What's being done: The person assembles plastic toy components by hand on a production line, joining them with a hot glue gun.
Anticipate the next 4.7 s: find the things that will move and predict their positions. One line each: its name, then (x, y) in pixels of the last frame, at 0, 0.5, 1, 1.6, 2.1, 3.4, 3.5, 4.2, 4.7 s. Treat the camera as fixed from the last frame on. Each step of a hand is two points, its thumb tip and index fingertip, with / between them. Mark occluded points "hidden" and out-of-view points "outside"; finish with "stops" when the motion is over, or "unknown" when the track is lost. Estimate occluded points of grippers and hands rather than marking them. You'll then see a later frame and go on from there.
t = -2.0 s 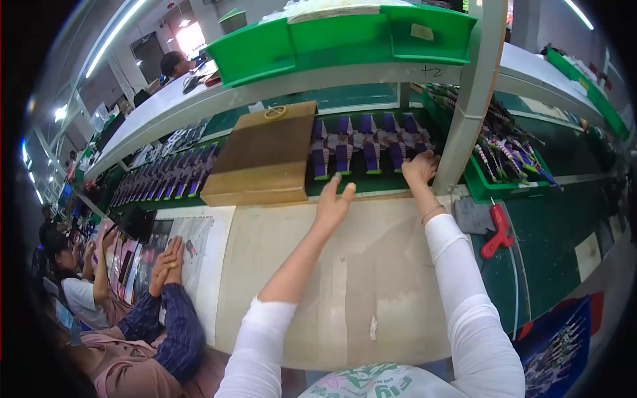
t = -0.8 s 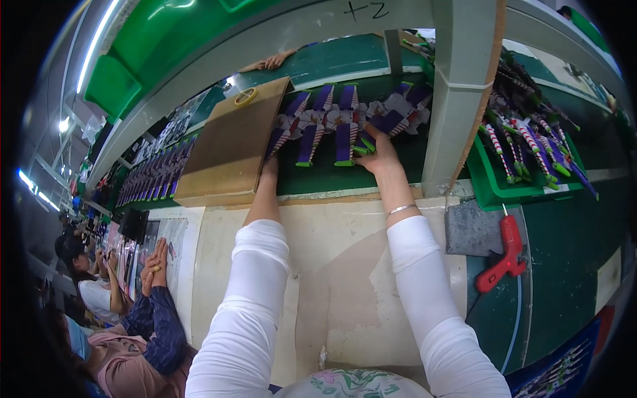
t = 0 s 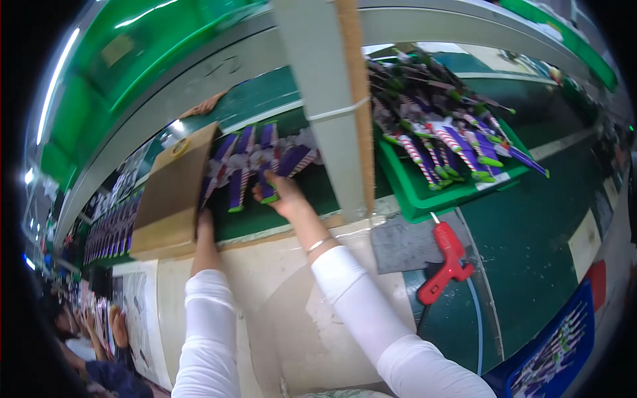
purple and white toy wing assembly: hidden (242, 146) (287, 203) (308, 379) (289, 396) (238, 388) (239, 387) outside outside
purple and white toy wing assembly: hidden hidden hidden (305, 346) (290, 355) stops
purple and white toy wing assembly: hidden hidden hidden (263, 351) (247, 345) stops
left hand: (216, 208)/(216, 208) (209, 218)/(195, 195) (225, 221)/(220, 199) (236, 279)/(239, 253) (186, 336)/(181, 320) outside outside outside outside
right hand: (264, 170)/(263, 173) (243, 211)/(260, 180) (268, 266)/(286, 246) (246, 372)/(241, 363) outside (300, 382)/(292, 375) (301, 381)/(293, 375) outside outside/(260, 397)

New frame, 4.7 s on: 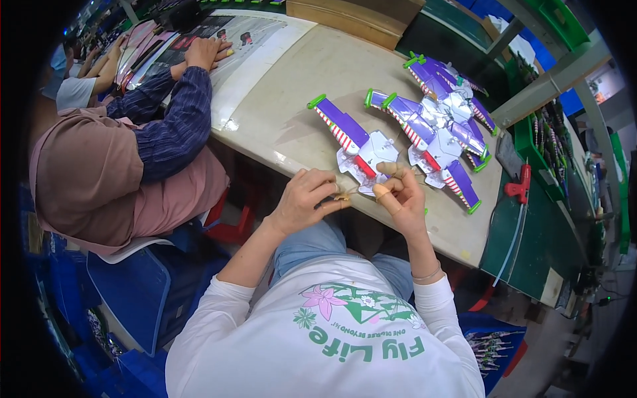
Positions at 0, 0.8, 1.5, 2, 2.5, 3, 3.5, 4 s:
purple and white toy wing assembly: (373, 159) (375, 155) (375, 150) (376, 147) (377, 148) (376, 149) (379, 155) (399, 160)
left hand: (345, 207)/(335, 189) (363, 196)/(357, 184) (362, 184)/(347, 189) (358, 181)/(347, 187) (355, 186)/(348, 190) (352, 189)/(351, 185) (352, 159)/(346, 158) (357, 160)/(342, 163)
right hand: (372, 191)/(377, 170) (368, 189)/(369, 174) (373, 174)/(376, 171) (371, 170)/(376, 170) (370, 172)/(375, 171) (365, 172)/(370, 170) stops

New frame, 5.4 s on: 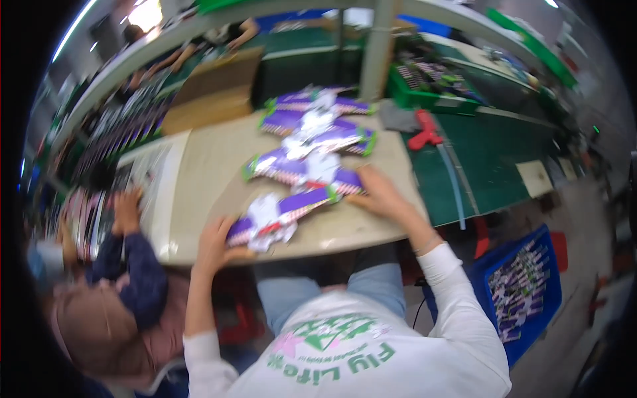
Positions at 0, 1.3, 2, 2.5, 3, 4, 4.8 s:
purple and white toy wing assembly: (270, 218) (138, 195) stops
purple and white toy wing assembly: (317, 176) (286, 206) (292, 203) stops
left hand: (248, 253)/(233, 219) (267, 208)/(263, 192) (282, 217)/(283, 227) (298, 249)/(285, 241) (304, 243)/(299, 238) (294, 238)/(289, 229) (301, 233)/(289, 237)
right hand: (348, 199)/(356, 175) (329, 208)/(328, 201) (328, 208)/(322, 192) (309, 232)/(300, 210) (309, 240)/(297, 214) (307, 235)/(306, 231) (304, 220)/(305, 217)

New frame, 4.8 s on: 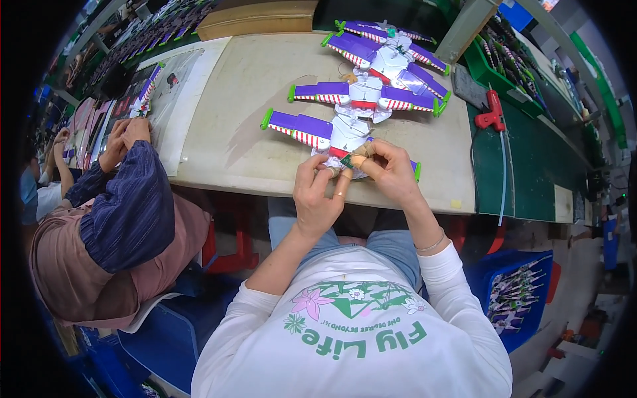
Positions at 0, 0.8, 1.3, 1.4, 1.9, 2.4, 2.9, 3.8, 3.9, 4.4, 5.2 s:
purple and white toy wing assembly: (347, 137) (351, 133) (350, 133) (348, 132) (355, 132) (377, 138) (394, 141) (375, 136) (372, 135) (353, 140) (324, 147)
left hand: (347, 175)/(334, 176) (339, 170)/(335, 171) (336, 168)/(332, 170) (337, 172)/(333, 173) (331, 147)/(322, 149) (328, 148)/(316, 154) (321, 149)/(309, 153) (330, 150)/(319, 160) (331, 150)/(319, 160) (335, 150)/(323, 159) (339, 148)/(324, 160)
right hand: (355, 161)/(356, 158) (349, 155)/(357, 155) (349, 153)/(356, 153) (348, 152)/(354, 152) (350, 159)/(352, 154) (344, 156)/(347, 152) (337, 165)/(340, 157) (347, 158)/(348, 155) (346, 159)/(350, 157) (347, 164)/(347, 154) (351, 160)/(353, 155)

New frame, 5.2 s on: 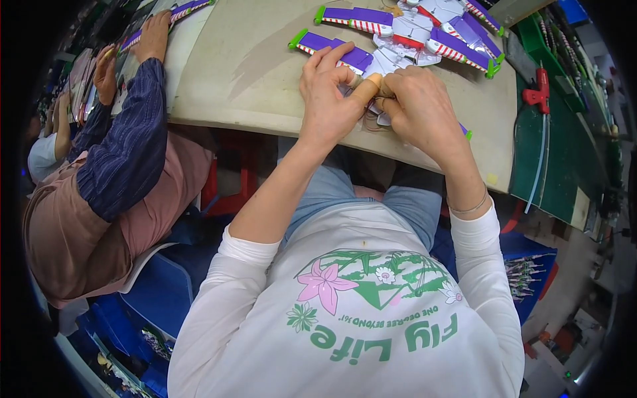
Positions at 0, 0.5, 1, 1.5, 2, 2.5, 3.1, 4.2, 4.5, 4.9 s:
purple and white toy wing assembly: (383, 72) (389, 73) (387, 91) (229, 44) (143, 34) stops
purple and white toy wing assembly: (411, 32) (411, 32) (403, 31) (398, 53) (391, 58) (385, 77) (384, 80) (392, 75) stops
left hand: (375, 85)/(355, 96) (371, 81)/(348, 90) (341, 111)/(335, 61) (213, 90)/(198, 73) (331, 50)/(318, 31) (375, 61)/(378, 49) (383, 90)/(377, 97) (391, 125)/(381, 119) (392, 127)/(379, 104) (386, 119)/(379, 116)
right hand: (389, 101)/(392, 96) (381, 104)/(387, 97) (456, 71)/(463, 41) (454, 97)/(451, 78) (453, 94)/(453, 71) (438, 114)/(438, 92) (436, 115)/(432, 90) (401, 140)/(409, 109) (403, 122)/(399, 108) (402, 110)/(403, 108)

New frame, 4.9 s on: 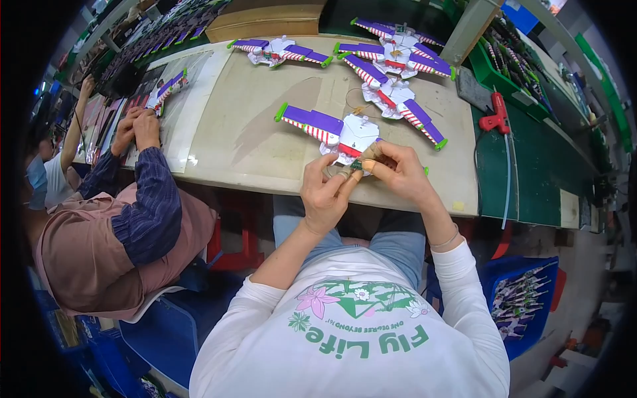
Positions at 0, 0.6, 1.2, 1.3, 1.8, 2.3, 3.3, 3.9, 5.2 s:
purple and white toy wing assembly: (355, 137) (360, 134) (356, 137) (355, 137) (355, 133) (355, 133) (360, 146) (300, 163) (240, 69)
purple and white toy wing assembly: (392, 94) (392, 94) (392, 94) (392, 94) (392, 94) (392, 94) (399, 95) (423, 86) (377, 135)
left hand: (354, 175)/(347, 173) (351, 169)/(343, 176) (345, 147)/(329, 152) (345, 147)/(329, 152) (345, 147)/(331, 158) (347, 150)/(331, 159) (326, 146)/(313, 147) (297, 176)/(277, 150) (363, 141)/(372, 125)
right hand: (364, 166)/(365, 163) (361, 154)/(365, 151) (359, 158)/(362, 154) (359, 159)/(363, 154) (363, 154)/(358, 153) (357, 162)/(362, 156) (403, 116)/(407, 102) (431, 92)/(427, 101) (404, 156)/(405, 133)

